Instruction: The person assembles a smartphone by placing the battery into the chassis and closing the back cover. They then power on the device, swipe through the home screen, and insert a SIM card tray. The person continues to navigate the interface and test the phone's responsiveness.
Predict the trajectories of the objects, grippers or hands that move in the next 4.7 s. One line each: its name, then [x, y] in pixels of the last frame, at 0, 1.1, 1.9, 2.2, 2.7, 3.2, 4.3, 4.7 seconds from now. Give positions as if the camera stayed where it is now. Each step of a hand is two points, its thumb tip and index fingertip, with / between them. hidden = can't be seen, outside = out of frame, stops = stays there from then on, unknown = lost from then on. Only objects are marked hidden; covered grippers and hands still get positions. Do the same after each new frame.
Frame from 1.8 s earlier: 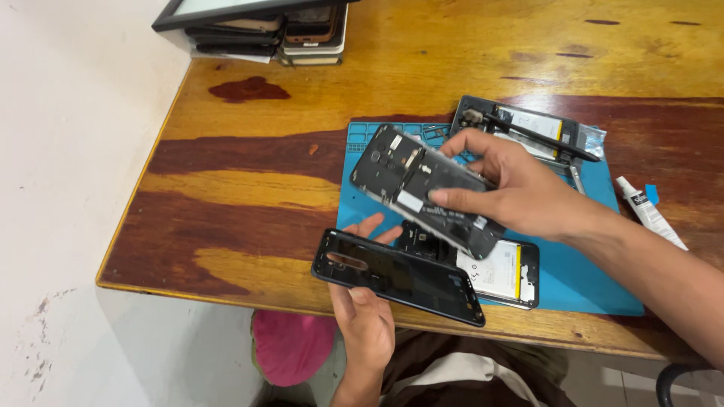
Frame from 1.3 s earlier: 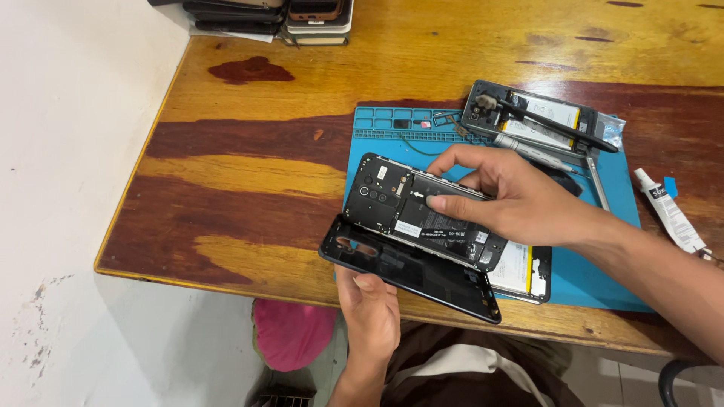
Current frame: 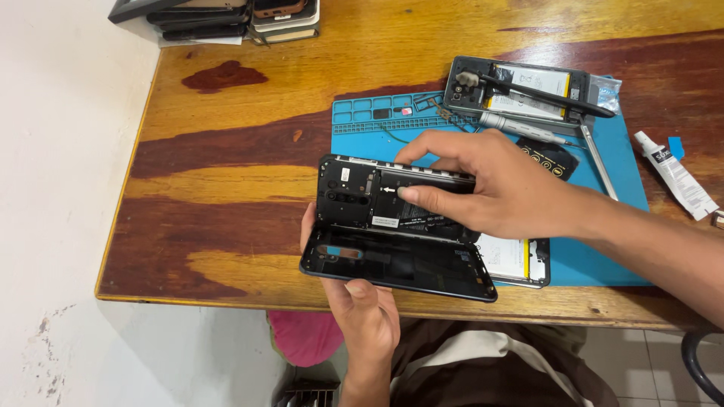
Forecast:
black smartphone: [398, 201] [408, 176] [411, 179] [408, 184] [410, 164] [370, 209] [375, 204] [377, 203]
black phone back cover: [398, 263] [392, 270] [428, 287] [428, 288] [411, 292] [358, 273] [369, 270] [368, 266]
left hand: [349, 288]/[316, 207] [343, 296]/[325, 215] [389, 321]/[365, 206] [392, 312]/[368, 208] [367, 321]/[347, 215] [296, 291]/[284, 226] [306, 291]/[300, 212] [311, 286]/[298, 213]
right hand: [407, 198]/[395, 173] [411, 162]/[404, 149] [405, 236]/[402, 158] [404, 238]/[399, 167] [411, 172]/[409, 140] [384, 206]/[370, 181] [383, 197]/[363, 175] [380, 191]/[361, 176]

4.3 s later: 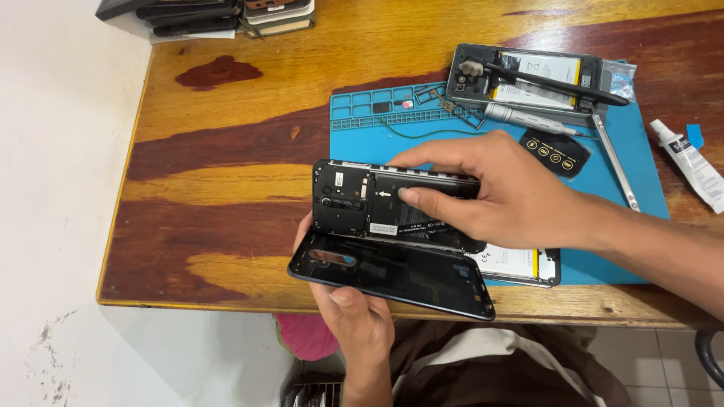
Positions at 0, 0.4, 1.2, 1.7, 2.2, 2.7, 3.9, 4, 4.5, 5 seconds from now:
black smartphone: [398, 207] [399, 205] [398, 212] [381, 230] [357, 308] [360, 318] [355, 345] [356, 340] [359, 330] [356, 344]
left hand: [331, 300]/[318, 213] [335, 295]/[316, 214] [334, 298]/[315, 222] [311, 285]/[306, 218] [280, 356]/[294, 239] [303, 348]/[295, 249] [315, 380]/[277, 268] [295, 396]/[283, 261] outside/[281, 258] [296, 404]/[281, 281]
right hand: [407, 199]/[385, 176] [402, 192]/[382, 175] [408, 208]/[384, 181] [404, 252]/[375, 208] [402, 346]/[346, 328] [395, 362]/[345, 345] outside/[346, 388] outside/[349, 379] [406, 401]/[346, 373] [404, 391]/[348, 383]

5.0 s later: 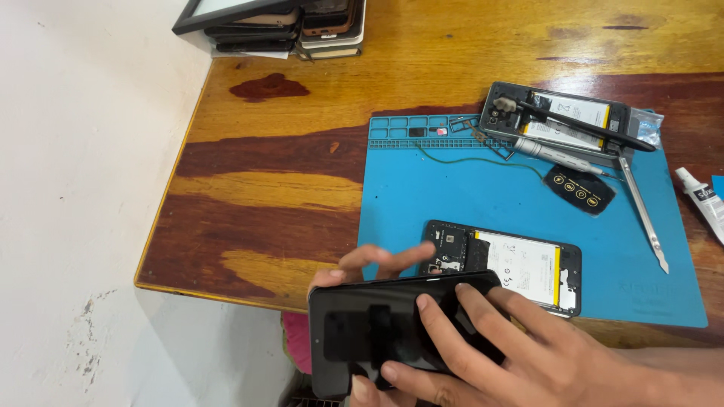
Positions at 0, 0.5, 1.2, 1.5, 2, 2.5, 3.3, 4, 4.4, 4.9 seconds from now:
black smartphone: [405, 330] [401, 350] [404, 352] [401, 362] [439, 342] [496, 310] [537, 338] [546, 354] [522, 323] [518, 295]
left hand: [363, 367]/[343, 269] [333, 309]/[370, 283] [375, 378]/[342, 310] [384, 387]/[329, 331] [413, 364]/[372, 307] [415, 290]/[425, 287] [502, 321]/[497, 306] [503, 335]/[501, 325] [475, 295]/[481, 291] [460, 280]/[463, 260]
right hand: [440, 381]/[394, 365] [449, 371]/[390, 391] [462, 352]/[414, 362] [459, 367]/[404, 374] [534, 320]/[514, 298] [592, 301]/[582, 281] [620, 320]/[597, 314] [633, 342]/[605, 323] [633, 307]/[597, 293] [623, 293]/[585, 256]

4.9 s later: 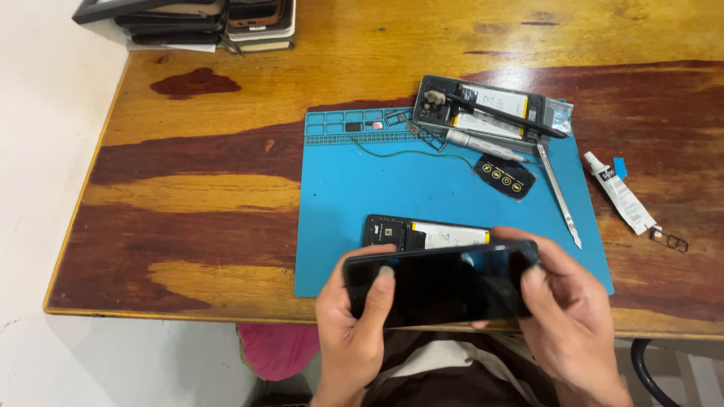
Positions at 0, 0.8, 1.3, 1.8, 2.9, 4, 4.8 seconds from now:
black smartphone: [441, 284] [445, 291] [455, 304] [451, 306] [481, 280] [428, 279] [399, 282]
left hand: [386, 274]/[390, 254] [394, 291]/[394, 270] [404, 316]/[399, 299] [401, 312]/[401, 293] [404, 300]/[396, 248] [382, 301]/[373, 264] [354, 281]/[375, 213]
right hand: [531, 273]/[501, 241] [527, 285]/[510, 263] [533, 295]/[518, 270] [531, 300]/[517, 270] [557, 259]/[541, 253] [455, 324]/[459, 291] [411, 349]/[400, 318]

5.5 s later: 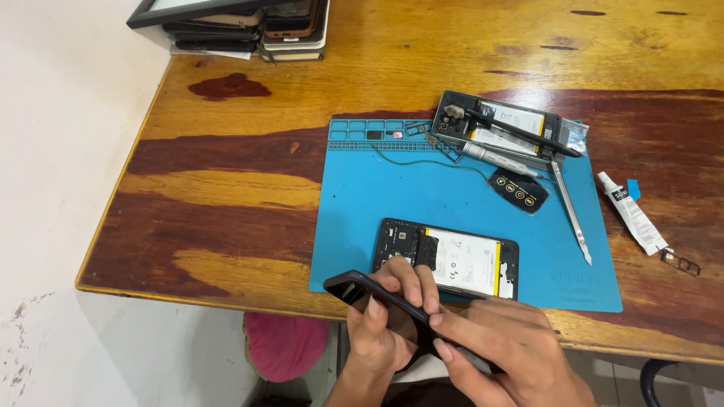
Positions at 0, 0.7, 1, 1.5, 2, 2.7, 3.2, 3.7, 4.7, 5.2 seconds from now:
black smartphone: [407, 322] [406, 313] [404, 309] [404, 307] [408, 311] [402, 305] [404, 303] [404, 301] [409, 285] [403, 290]
left hand: [376, 304]/[396, 285] [344, 306]/[403, 269] [326, 297]/[401, 262] [296, 274]/[404, 258] [299, 275]/[409, 262] [299, 268]/[399, 261] [308, 261]/[397, 235] [310, 258]/[397, 226] [326, 232]/[410, 202] [319, 244]/[404, 209]
right hand: [439, 346]/[438, 318] [434, 332]/[445, 288] [432, 328]/[443, 284] [438, 320]/[440, 278] [442, 333]/[452, 286] [433, 318]/[444, 278] [448, 320]/[452, 275] [459, 303]/[454, 268] [455, 338]/[451, 258] [446, 337]/[449, 256]

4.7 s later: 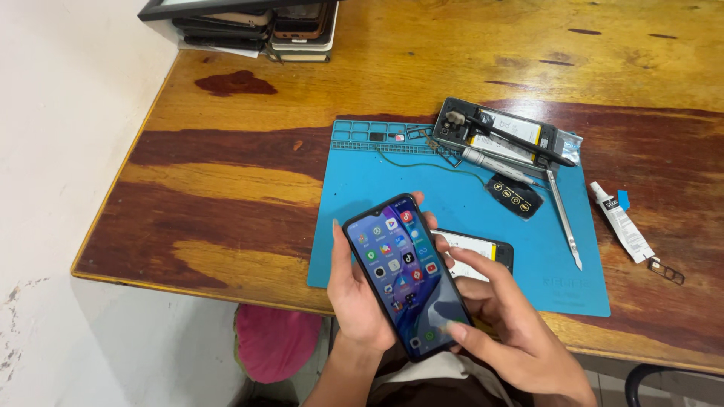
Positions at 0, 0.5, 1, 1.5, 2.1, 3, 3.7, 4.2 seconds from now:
black smartphone: [408, 277] [403, 281] [419, 290] [417, 297] [408, 307] [406, 296] [399, 294] [396, 290]
left hand: [331, 223]/[414, 197] [324, 233]/[408, 203] [421, 267]/[419, 244] [424, 293]/[421, 275] [399, 308]/[407, 284] [316, 282]/[400, 229] [312, 266]/[390, 229] [313, 263]/[386, 226]
right hand: [451, 330]/[450, 254] [442, 329]/[448, 252] [446, 298]/[454, 272] [435, 301]/[444, 286] [422, 317]/[432, 293] [435, 290]/[437, 268] [428, 288]/[436, 262] [425, 283]/[431, 259]

